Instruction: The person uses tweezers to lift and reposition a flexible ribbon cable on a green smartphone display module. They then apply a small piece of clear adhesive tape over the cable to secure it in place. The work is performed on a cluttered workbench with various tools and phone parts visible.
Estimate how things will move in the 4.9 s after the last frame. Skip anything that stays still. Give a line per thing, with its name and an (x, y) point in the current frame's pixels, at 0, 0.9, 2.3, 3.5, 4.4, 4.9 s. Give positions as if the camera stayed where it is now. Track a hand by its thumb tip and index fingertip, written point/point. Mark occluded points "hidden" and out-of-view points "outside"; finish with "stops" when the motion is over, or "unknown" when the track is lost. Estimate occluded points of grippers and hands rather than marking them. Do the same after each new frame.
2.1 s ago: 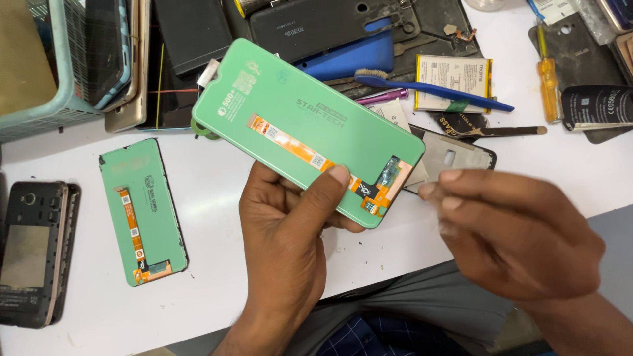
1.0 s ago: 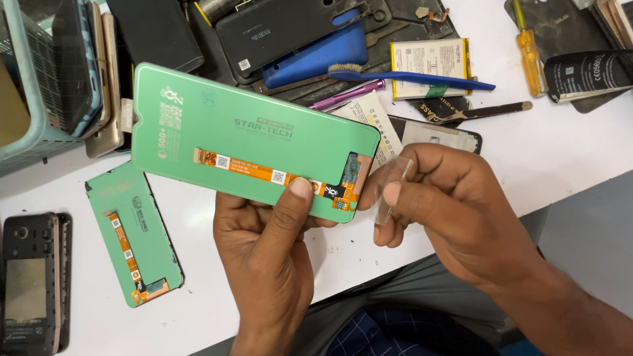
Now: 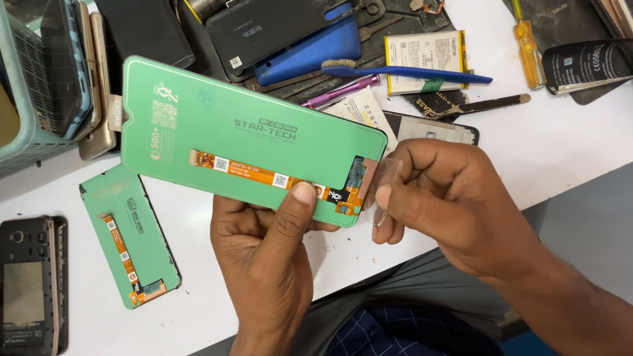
green display module with orange ribbon cable: (253, 142) (252, 145) (235, 154) stops
left hand: (300, 191)/(283, 168) (301, 192)/(286, 168) (296, 195)/(278, 174) (298, 202)/(281, 182) (299, 199)/(281, 177) (297, 202)/(274, 182)
right hand: (386, 191)/(388, 203) (390, 192)/(386, 191) (385, 193)/(381, 188) (389, 196)/(385, 199) (390, 194)/(377, 195) (381, 191)/(376, 197)

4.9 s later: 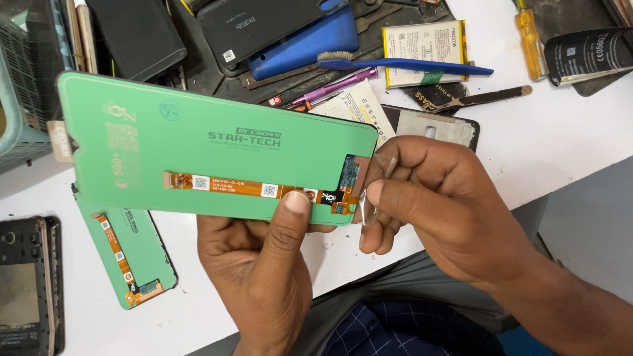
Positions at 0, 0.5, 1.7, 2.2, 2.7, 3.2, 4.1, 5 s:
green display module with orange ribbon cable: (225, 154) (222, 156) (221, 158) (228, 155) (232, 153) (226, 152) (249, 151) (273, 157)
piece of clear adhesive tape: (377, 190) (379, 193) (378, 196) (377, 196) (370, 196) (366, 197) (372, 175) (357, 106)
left hand: (292, 202)/(269, 180) (296, 205)/(272, 183) (296, 207)/(269, 182) (296, 204)/(275, 181) (297, 204)/(276, 181) (289, 203)/(269, 181) (297, 183)/(287, 168) (293, 125)/(290, 93)
right hand: (380, 188)/(374, 194) (382, 191)/(379, 199) (385, 198)/(379, 204) (384, 199)/(349, 185) (372, 202)/(341, 178) (377, 204)/(338, 173) (334, 189)/(323, 179) (349, 152)/(339, 147)

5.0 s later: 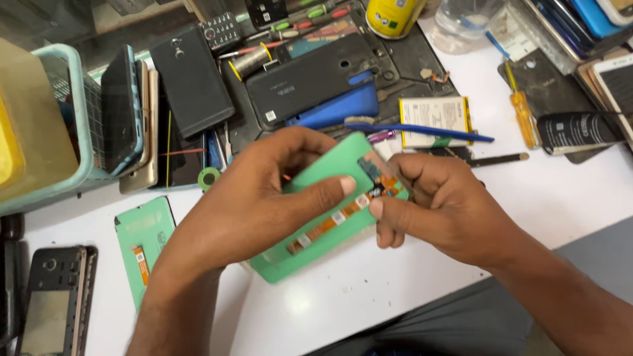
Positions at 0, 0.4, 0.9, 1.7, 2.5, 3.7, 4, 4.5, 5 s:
green display module with orange ribbon cable: (318, 208) (305, 220) (303, 220) (314, 211) (320, 207) (324, 210) (326, 208) stops
piece of clear adhesive tape: (388, 170) (361, 160) (349, 165) (360, 171) (359, 162) (362, 168) (361, 163) stops
left hand: (342, 185)/(336, 158) (333, 182)/(335, 159) (328, 190)/(333, 170) (339, 191)/(344, 173) (341, 187)/(347, 161) (344, 186)/(348, 157) (345, 184)/(347, 155) stops
right hand: (381, 207)/(371, 201) (373, 206)/(356, 177) (359, 173)/(358, 165) (366, 163)/(365, 169) (371, 156)/(357, 173) (378, 169)/(377, 175) (377, 169)/(375, 174) (379, 165)/(375, 173) (380, 164)/(377, 172)

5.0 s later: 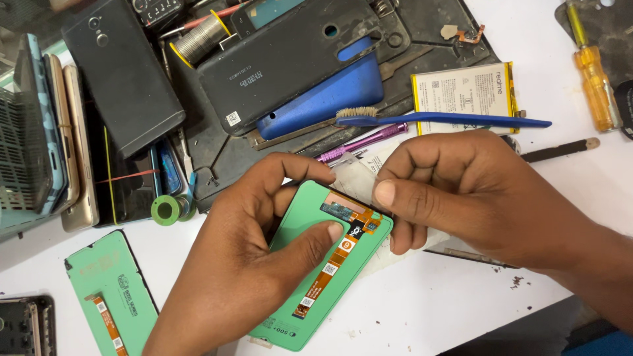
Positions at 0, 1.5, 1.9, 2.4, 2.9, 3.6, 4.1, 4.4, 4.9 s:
green display module with orange ribbon cable: (316, 264) (318, 263) (318, 262) (320, 262) (317, 264) (320, 270) (320, 268) (331, 274) (356, 294)
piece of clear adhesive tape: (360, 186) (355, 188) (355, 187) (357, 188) (356, 192) (356, 197) (360, 195) (367, 201) (368, 203)
left hand: (338, 232)/(334, 184) (338, 231)/(333, 181) (339, 231)/(337, 181) (341, 235)/(340, 179) (331, 183)/(337, 191) (330, 181)/(336, 198) (323, 180)/(331, 195) (324, 190)/(330, 204) (313, 210)/(320, 206)
right hand: (389, 194)/(385, 201) (384, 205)/(381, 204) (384, 207)/(382, 206) (385, 208)/(383, 210) (381, 212)/(381, 213) (378, 217)/(381, 219) (373, 248)/(373, 231) (383, 245)/(378, 243) (399, 239)/(387, 229)

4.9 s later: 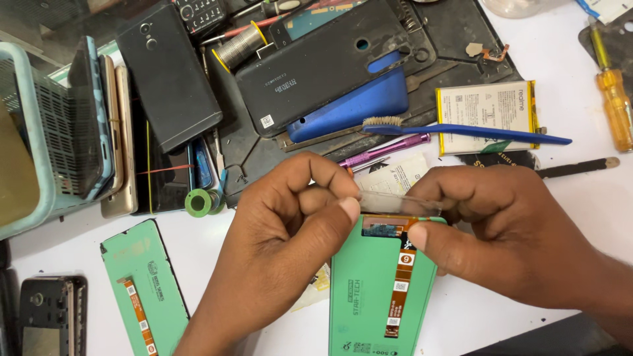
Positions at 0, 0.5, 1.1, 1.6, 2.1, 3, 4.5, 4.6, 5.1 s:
green display module with orange ribbon cable: (381, 288) (391, 296) (393, 293) (393, 292) (393, 292) (398, 292) (395, 286) (390, 284) (375, 283)
left hand: (349, 207)/(354, 204) (355, 219)/(355, 219) (359, 213)/(357, 222) (359, 215)/(357, 220) (361, 209)/(359, 217) (359, 215)/(362, 220) (358, 205)/(365, 207) (356, 200)/(363, 202) (354, 199)/(364, 201)
right hand: (421, 241)/(410, 231) (417, 248)/(409, 242) (420, 247)/(413, 241) (417, 245)/(409, 239) (419, 247)/(413, 241) (428, 246)/(419, 236) (419, 235)/(417, 225) (420, 230)/(415, 220) (419, 205)/(414, 205)

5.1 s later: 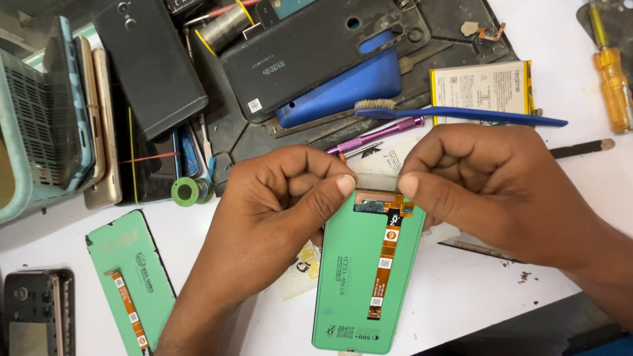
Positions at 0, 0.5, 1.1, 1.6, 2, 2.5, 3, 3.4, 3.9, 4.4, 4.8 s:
green display module with orange ribbon cable: (367, 269) (366, 268) (362, 267) (362, 267) (364, 267) (365, 268) (362, 269) (359, 271) (357, 276) (360, 282) (353, 290)
piece of clear adhesive tape: (379, 183) (381, 184) (378, 183) (380, 185) (382, 185) (382, 185) (380, 185) (373, 183) (369, 186) (371, 191) (372, 194)
right hand: (413, 188)/(407, 189) (410, 189)/(412, 193) (416, 179)/(406, 189) (419, 187)/(410, 190) (419, 191)/(416, 194) (418, 190)/(415, 195) (419, 192)/(415, 197) (419, 194)/(406, 186) (417, 202)/(397, 192) (428, 157)/(402, 178) (431, 220)/(386, 205)

